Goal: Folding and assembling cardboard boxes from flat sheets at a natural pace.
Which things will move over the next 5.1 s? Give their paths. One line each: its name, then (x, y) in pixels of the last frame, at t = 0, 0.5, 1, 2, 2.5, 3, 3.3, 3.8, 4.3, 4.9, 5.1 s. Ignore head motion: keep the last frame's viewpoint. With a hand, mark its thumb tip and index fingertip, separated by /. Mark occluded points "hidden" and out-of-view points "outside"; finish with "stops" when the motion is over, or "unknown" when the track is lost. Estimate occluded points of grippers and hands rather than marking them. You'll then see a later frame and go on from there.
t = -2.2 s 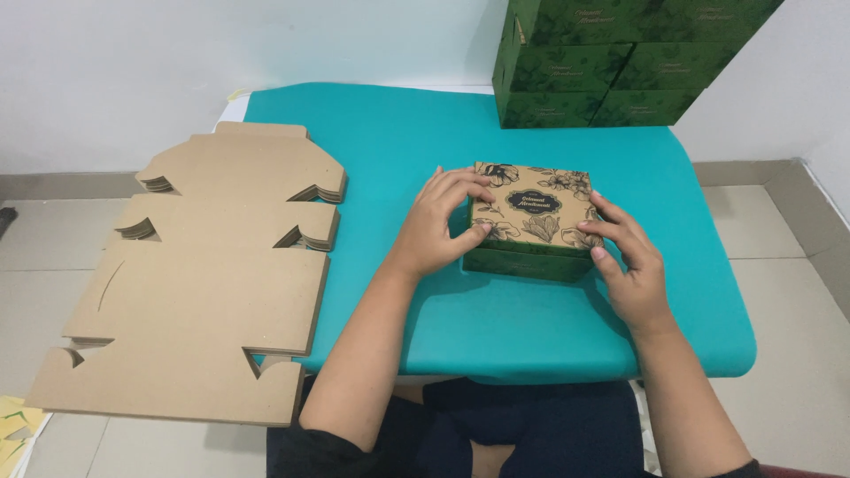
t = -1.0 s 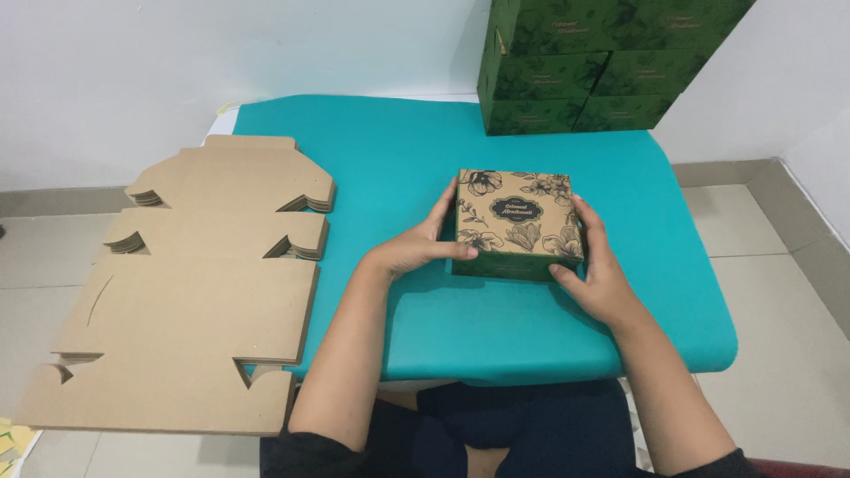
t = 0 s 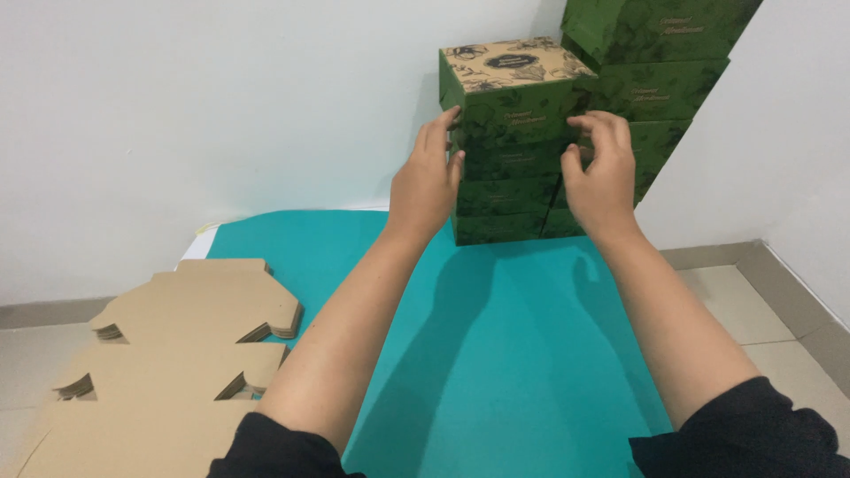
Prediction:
assembled green box with floral kraft lid: (515, 90) (474, 116) stops
die-cut cardboard box sheet, green on one side: (166, 392) (166, 392) (166, 392) (402, 313) (474, 385) (512, 383) (491, 373) (496, 366) (494, 369) (502, 329) (499, 326)
left hand: (457, 153)/(455, 110) (442, 197)/(433, 157) (288, 440)/(272, 378) (261, 457)/(244, 389) outside outside outside outside outside outside/(442, 401) outside/(449, 398)
right hand: (572, 146)/(571, 121) (569, 236)/(554, 194) (495, 438)/(485, 390) outside/(388, 473) outside outside outside outside/(559, 474) outside (529, 349)/(522, 336) (519, 340)/(526, 319)

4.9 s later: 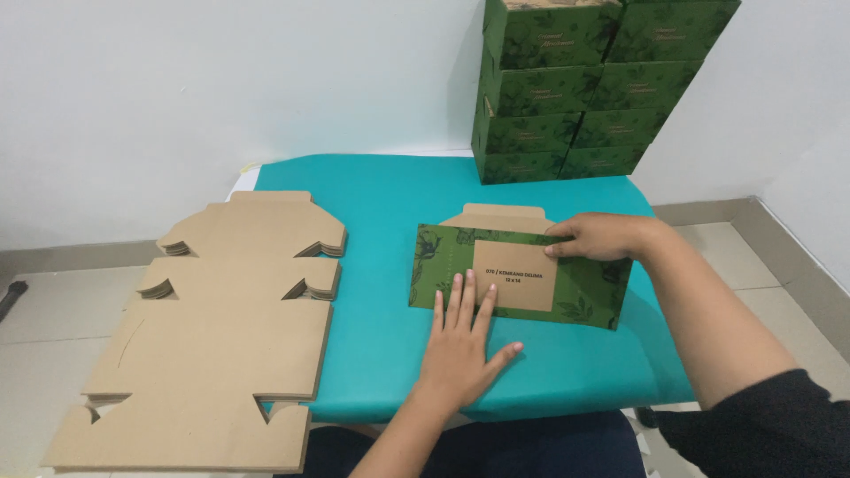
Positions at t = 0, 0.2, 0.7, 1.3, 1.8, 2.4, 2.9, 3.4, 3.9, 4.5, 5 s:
die-cut cardboard box sheet, green on one side: (518, 268) (515, 268) (511, 266) (504, 261) (525, 268) (511, 251) (513, 255) (513, 256) (511, 249) (508, 252) (513, 247)
left hand: (520, 341)/(489, 283) (523, 338)/(490, 289) (517, 332)/(490, 289) (443, 254)/(415, 235) (465, 278)/(456, 224) (449, 263)/(427, 221) (493, 311)/(485, 279) (486, 306)/(484, 281) (495, 312)/(486, 275) (490, 299)/(480, 273) (432, 254)/(420, 214)
right hand: (555, 251)/(546, 247) (541, 257)/(546, 243) (524, 283)/(530, 256) (536, 309)/(536, 287) (569, 280)/(574, 275) (555, 292)/(543, 283) (535, 307)/(536, 297) (529, 318)/(524, 308) (524, 310)/(521, 280) (553, 283)/(564, 288) (615, 263)/(628, 248)

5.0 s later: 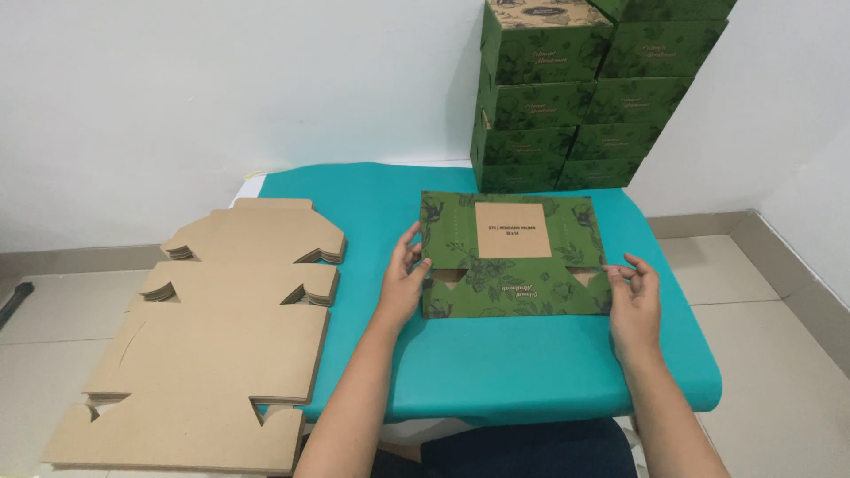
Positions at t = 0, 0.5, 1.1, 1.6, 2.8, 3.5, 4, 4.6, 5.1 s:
die-cut cardboard box sheet, green on one side: (513, 256) (535, 267) (622, 184) (536, 281) (519, 279) (518, 281) stops
left hand: (431, 261)/(420, 222) (429, 256)/(425, 226) (417, 247)/(405, 226) (393, 248)/(400, 230) (393, 317)/(383, 316) (413, 347)/(406, 319) (425, 339)/(410, 306) (433, 340)/(414, 313) (421, 336)/(421, 305)
right hand: (614, 274)/(628, 258) (611, 281)/(617, 264) (640, 271)/(643, 261) (512, 360)/(504, 333) (446, 358)/(439, 337) (418, 353)/(429, 317) (470, 383)/(481, 323) (496, 351)/(532, 303) (538, 345)/(530, 313)

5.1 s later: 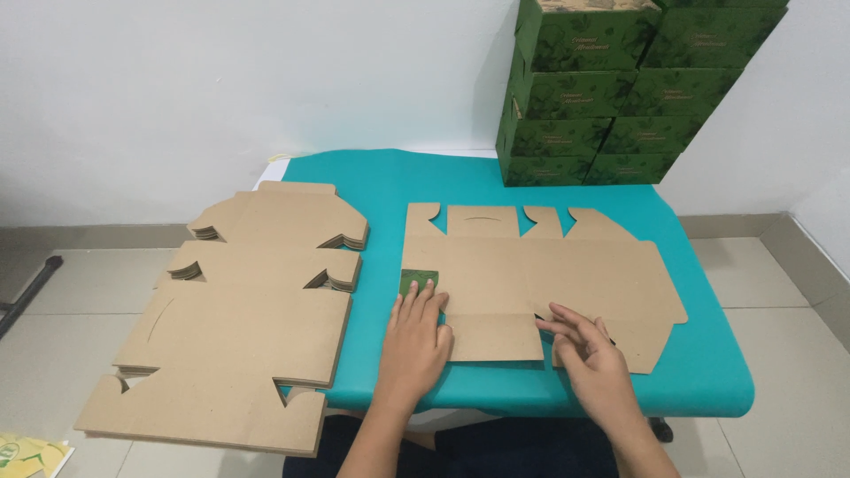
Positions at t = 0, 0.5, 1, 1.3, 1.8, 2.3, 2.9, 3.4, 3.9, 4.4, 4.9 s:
right hand: (560, 343)/(553, 309) (514, 358)/(535, 311) (543, 351)/(543, 321) (558, 355)/(548, 341) (557, 357)/(535, 319) (498, 333)/(523, 308) (542, 322)/(532, 315) (589, 324)/(579, 319) (615, 328)/(593, 341) (583, 330)/(590, 309) (584, 331)/(587, 311)

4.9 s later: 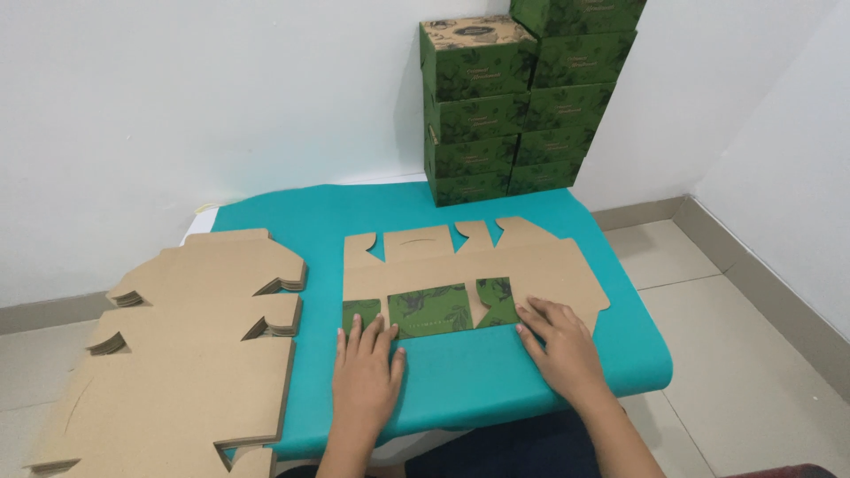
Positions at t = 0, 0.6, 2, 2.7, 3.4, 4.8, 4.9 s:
die-cut cardboard box sheet, green on one side: (470, 283) (471, 279) (467, 282) (469, 281) (457, 301) (438, 310) (439, 309)
left hand: (402, 350)/(390, 327) (522, 347)/(503, 308) (547, 348)/(530, 313) (549, 351)/(527, 312) (487, 374)/(450, 358) (481, 441)/(444, 384) (484, 440)/(444, 382)
right hand: (519, 329)/(521, 310) (521, 331)/(522, 309) (561, 317)/(566, 302) (561, 331)/(576, 306) (543, 426)/(536, 411) (505, 416)/(500, 389) (479, 439)/(476, 410)

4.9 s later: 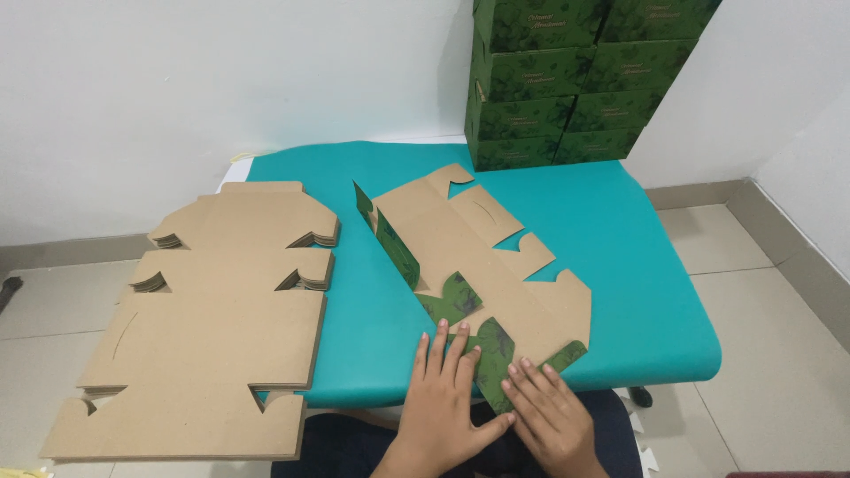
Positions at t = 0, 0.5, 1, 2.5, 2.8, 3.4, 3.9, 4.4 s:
die-cut cardboard box sheet, green on one side: (475, 279) (478, 281) (505, 327) (521, 286) stops
left hand: (515, 413)/(476, 352) (481, 392)/(474, 354) (426, 391)/(432, 381) (401, 316)/(380, 287) (423, 330)/(401, 292) (426, 334)/(419, 298) stops
right hand: (508, 411)/(507, 383) (545, 391)/(542, 354) (557, 440)/(540, 415) (429, 331)/(436, 277) (432, 332)/(434, 300) (448, 391)/(448, 351) (493, 331)/(508, 278) (466, 340)/(467, 319)

